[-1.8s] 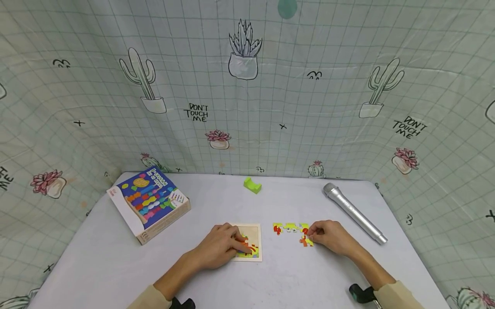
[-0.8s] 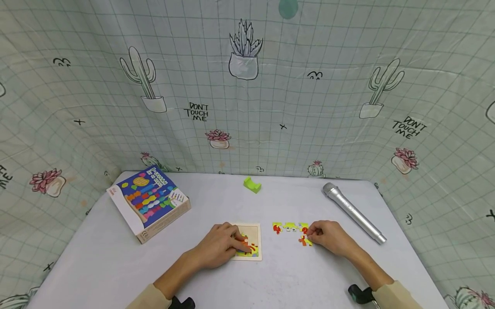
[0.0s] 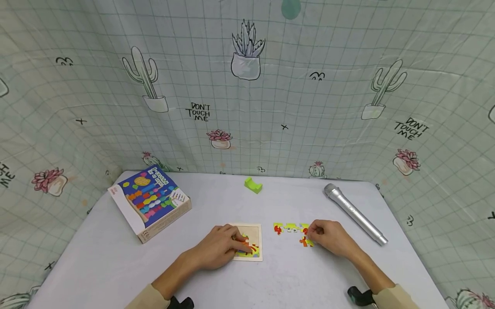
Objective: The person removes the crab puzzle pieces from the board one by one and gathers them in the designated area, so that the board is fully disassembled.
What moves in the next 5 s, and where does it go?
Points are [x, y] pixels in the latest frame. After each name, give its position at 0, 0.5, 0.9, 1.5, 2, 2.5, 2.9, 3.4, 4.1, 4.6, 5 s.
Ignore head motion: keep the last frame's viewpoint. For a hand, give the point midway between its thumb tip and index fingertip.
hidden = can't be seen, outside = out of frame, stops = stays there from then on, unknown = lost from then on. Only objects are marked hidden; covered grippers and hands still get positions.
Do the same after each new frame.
orange crab body puzzle piece: [245, 241] [245, 241] [245, 241] [245, 241] [245, 241] [244, 241] [244, 240] [244, 239] [246, 237] [279, 233] [295, 243]
right hand: [308, 234] [265, 236] [249, 235] [247, 235] [248, 234] [248, 234] [249, 233] [249, 233] [251, 229] [281, 225] [295, 234]

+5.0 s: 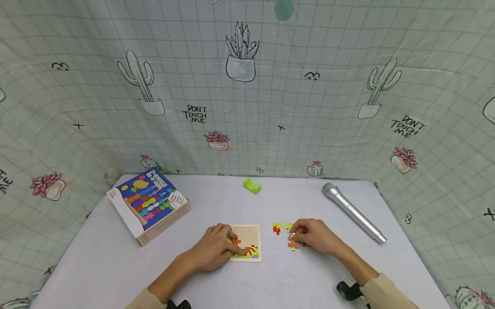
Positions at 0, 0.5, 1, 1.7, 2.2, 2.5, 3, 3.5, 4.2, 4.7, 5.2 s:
right hand: [293, 234] [293, 233] [294, 233] [293, 233] [293, 234] [291, 231] [260, 236] [242, 240] [241, 237] stops

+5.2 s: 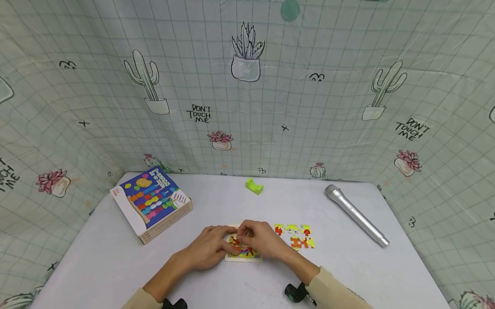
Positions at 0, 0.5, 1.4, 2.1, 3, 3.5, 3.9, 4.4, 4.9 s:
yellow puzzle piece with crab arm: [237, 241] [266, 236] [280, 242] [281, 242] [280, 242] hidden hidden hidden hidden
right hand: [241, 236] [271, 232] [284, 237] [285, 238] [280, 238] [259, 248] [258, 249] [256, 248] [257, 244]

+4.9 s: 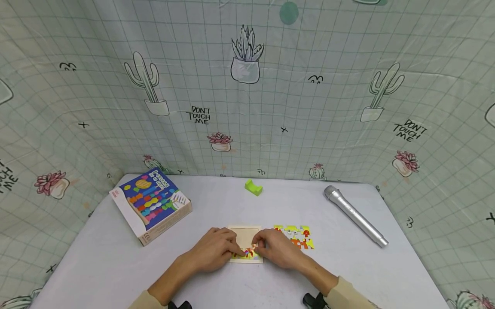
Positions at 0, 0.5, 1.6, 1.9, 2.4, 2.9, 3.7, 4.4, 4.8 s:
corner puzzle piece with red crab legs: [254, 252] [254, 252] [308, 257] [312, 258] stops
right hand: [257, 245] [258, 246] [308, 250] [310, 251] [311, 250] [311, 250] [315, 259] [296, 252] [264, 254]

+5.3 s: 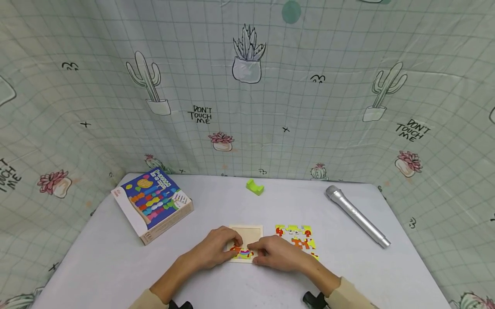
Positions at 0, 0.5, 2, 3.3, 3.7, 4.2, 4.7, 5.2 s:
puzzle piece with purple stripe: [245, 254] [245, 254] [271, 252] [299, 260] stops
right hand: [252, 252] [250, 253] [278, 247] [302, 253] stops

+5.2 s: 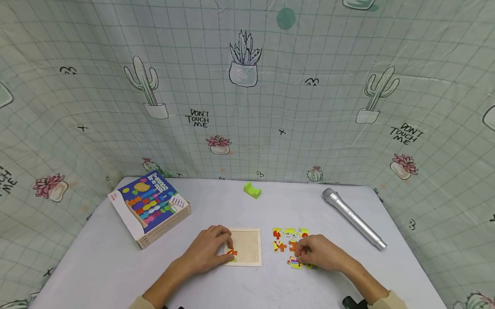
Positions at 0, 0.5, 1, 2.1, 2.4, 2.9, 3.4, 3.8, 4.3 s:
corner puzzle piece with orange crab legs: [232, 254] [232, 254] [232, 254] [231, 256] [233, 253] [269, 257] [281, 262] stops
right hand: [298, 257] [289, 254] [243, 254] [236, 252] [238, 249] [270, 249] [282, 253] stops

